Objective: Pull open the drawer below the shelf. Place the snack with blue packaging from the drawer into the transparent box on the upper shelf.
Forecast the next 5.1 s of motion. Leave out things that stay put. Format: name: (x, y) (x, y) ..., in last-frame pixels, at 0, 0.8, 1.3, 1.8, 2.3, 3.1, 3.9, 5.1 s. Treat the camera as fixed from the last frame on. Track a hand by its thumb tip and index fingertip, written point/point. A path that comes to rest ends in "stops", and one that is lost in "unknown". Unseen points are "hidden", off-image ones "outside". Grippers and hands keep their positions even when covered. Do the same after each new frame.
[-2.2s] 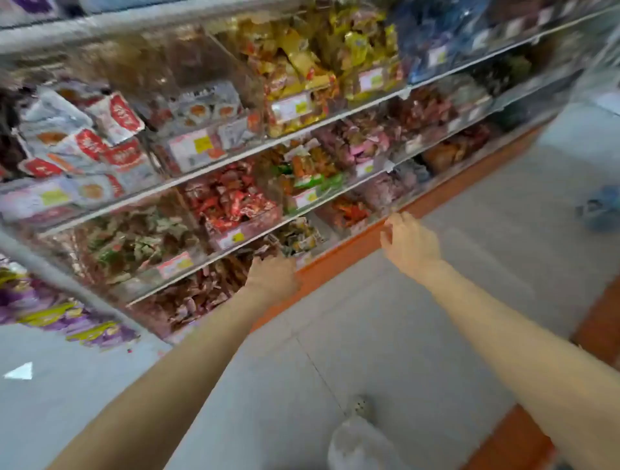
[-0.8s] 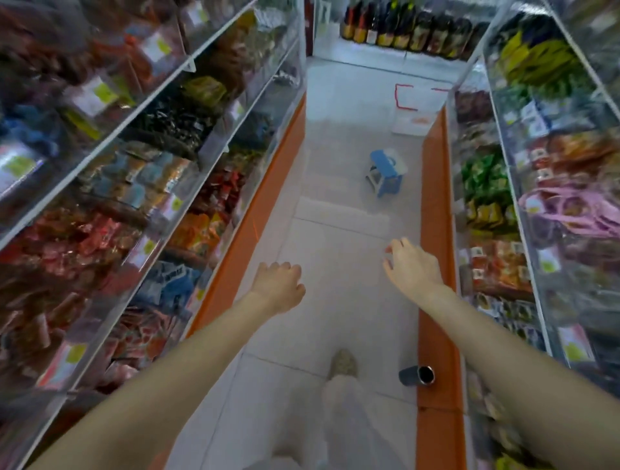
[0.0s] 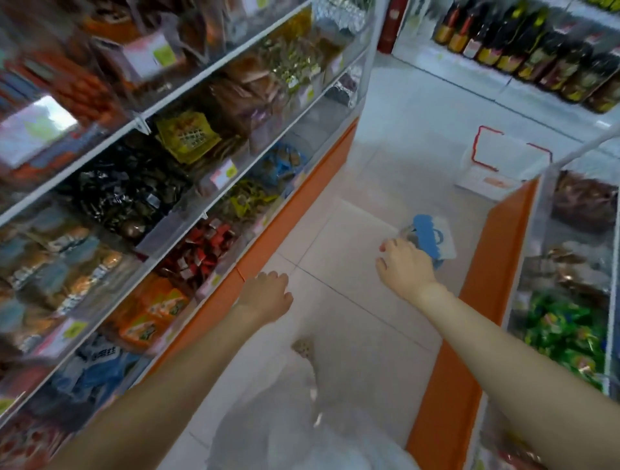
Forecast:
orange drawer: (298, 208) (298, 208) (298, 208) (298, 208) (298, 208) (298, 208) (295, 214) (313, 219)
left hand: (288, 288)/(282, 281) (355, 166)/(345, 169) (350, 130)/(340, 136) (352, 133)/(345, 140) (332, 154)/(321, 144) (325, 161)/(317, 146) (342, 186)/(331, 178) (370, 199)/(357, 193)
right hand: (380, 252)/(384, 247) (407, 110)/(404, 109) (387, 86)/(383, 86) (372, 88)/(365, 91) (350, 140)/(348, 145) (326, 157)/(321, 158) (349, 167)/(341, 161) (377, 186)/(365, 176)

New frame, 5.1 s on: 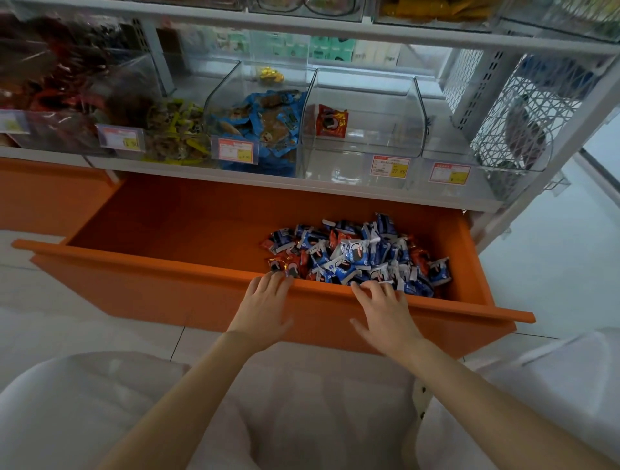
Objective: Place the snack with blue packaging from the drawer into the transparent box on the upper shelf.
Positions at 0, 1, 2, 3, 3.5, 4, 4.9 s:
orange drawer: (271, 271) (258, 271) (276, 269) stops
blue and white snack packet: (373, 247) (373, 247) (390, 251) (416, 242) (413, 229) (408, 211) (440, 124)
blue and white snack packet: (353, 252) (353, 252) (353, 252) (365, 258) (378, 232) (377, 201) (390, 113)
left hand: (296, 310)/(293, 272) (297, 294)/(295, 292) (311, 290)/(303, 286) (361, 274)/(362, 261) (389, 241)/(376, 224) (383, 213)/(371, 192) (393, 120)/(387, 106)
right hand: (347, 314)/(351, 276) (341, 280)/(328, 256) (385, 254)/(392, 243) (416, 240)/(421, 231) (413, 224)/(414, 222) (411, 212)/(405, 203) (442, 126)/(450, 119)

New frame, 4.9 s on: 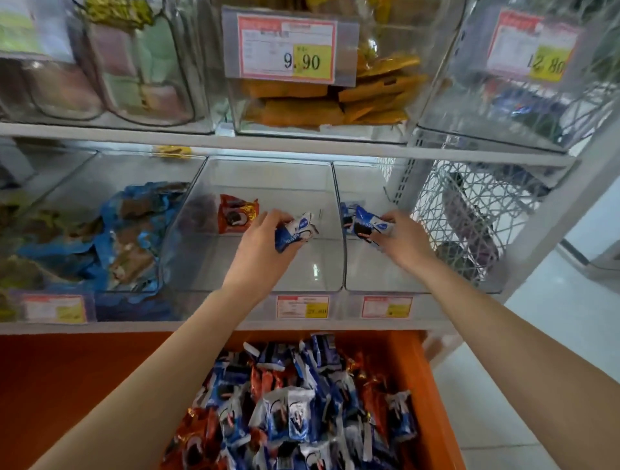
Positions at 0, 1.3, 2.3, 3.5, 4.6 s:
blue and white snack packet: (369, 223) (355, 217) (355, 228) stops
blue and white snack packet: (295, 232) (295, 239) (340, 267) (359, 228) (357, 242)
left hand: (301, 239)/(292, 218) (298, 244)/(290, 230) (349, 275)/(340, 233) (313, 325)/(313, 290) (314, 336)/(309, 287)
right hand: (371, 230)/(381, 218) (353, 224)/(354, 209) (340, 283)/(339, 242) (355, 239)/(358, 222) (378, 320)/(375, 284)

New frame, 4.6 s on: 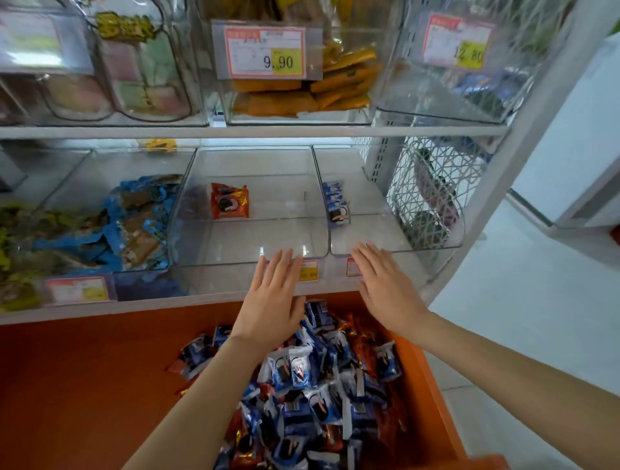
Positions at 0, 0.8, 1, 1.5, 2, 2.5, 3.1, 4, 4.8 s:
blue and white snack packet: (301, 366) (301, 366) (301, 366) (308, 365) (330, 346) (353, 343) (333, 309) (342, 217) (340, 218)
blue and white snack packet: (280, 370) (280, 370) (280, 370) (289, 366) (300, 343) (323, 348) (269, 289) (291, 269) (293, 272)
left hand: (306, 292)/(299, 254) (276, 370)/(272, 339) (280, 370)/(272, 341) (289, 385)/(284, 351) (302, 355)/(293, 331) (333, 353)/(322, 324) (272, 293)/(269, 271) (289, 280)/(286, 260) (291, 278)/(287, 262)
right hand: (359, 277)/(355, 248) (318, 359)/(302, 332) (308, 356)/(296, 336) (320, 366)/(308, 352) (328, 355)/(333, 341) (340, 358)/(336, 330) (330, 313)/(338, 298) (340, 227)/(344, 213) (339, 218)/(341, 212)

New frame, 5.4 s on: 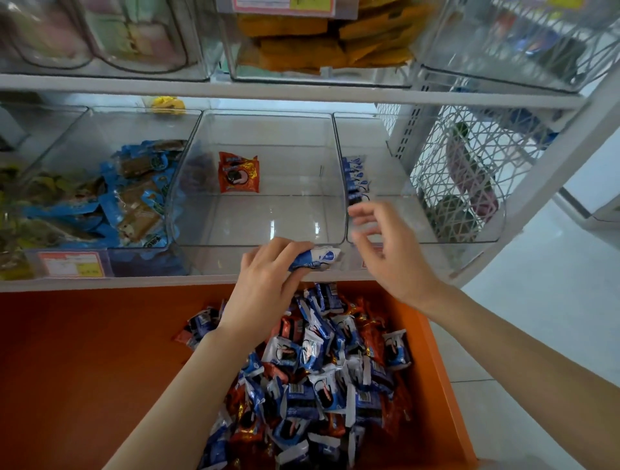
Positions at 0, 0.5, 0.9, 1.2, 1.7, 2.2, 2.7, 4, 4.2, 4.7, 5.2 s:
blue and white snack packet: (316, 258) (351, 271) (386, 193) (364, 211) (362, 208) (361, 211) (361, 216) stops
blue and white snack packet: hidden hidden hidden hidden hidden hidden (318, 331) (318, 318) (321, 324) (341, 324) (373, 326)
blue and white snack packet: hidden hidden hidden hidden hidden hidden hidden (286, 350) (289, 352) (289, 338) (318, 329)
left hand: (305, 265)/(308, 242) (328, 258)/(322, 228) (309, 271)/(309, 242) (309, 276)/(310, 244) (311, 277)/(310, 244) (307, 280)/(310, 244) (306, 280)/(308, 236) (285, 352)/(276, 321) (289, 352)/(283, 334) (287, 337)/(285, 328) (321, 319)/(315, 310)
right hand: (348, 231)/(347, 207) (349, 276)/(349, 250) (388, 198)/(397, 183) (365, 216)/(365, 200) (357, 210)/(357, 191) (354, 196)/(360, 187) (368, 269)/(368, 238) (316, 326)/(328, 319) (322, 330)/(329, 324) (339, 328)/(346, 320) (364, 323)/(365, 318)

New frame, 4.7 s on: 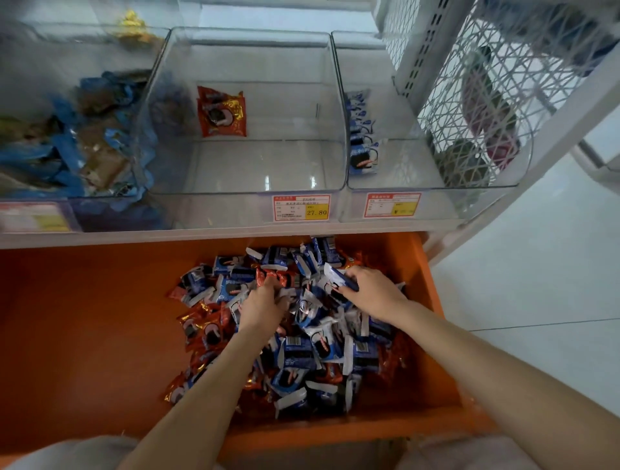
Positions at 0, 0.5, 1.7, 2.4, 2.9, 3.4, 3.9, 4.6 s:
blue and white snack packet: (340, 279) (375, 279) (364, 232) (408, 172) (377, 159) (367, 162) (365, 165) (363, 170)
blue and white snack packet: (285, 295) (315, 285) (275, 206) (303, 213) (302, 212) (302, 214) (306, 212) (349, 232)
left hand: (283, 293)/(281, 285) (318, 274)/(312, 265) (281, 215)/(267, 175) (285, 216)/(289, 187) (281, 218)/(287, 191) (285, 223)/(286, 194) (290, 220)/(290, 190) (331, 204)/(323, 182)
right hand: (337, 283)/(344, 276) (365, 277)/(366, 272) (349, 237)/(360, 214) (398, 183)/(423, 160) (379, 174)/(384, 146) (360, 167)/(360, 147) (361, 163)/(361, 144) (350, 205)/(340, 188)

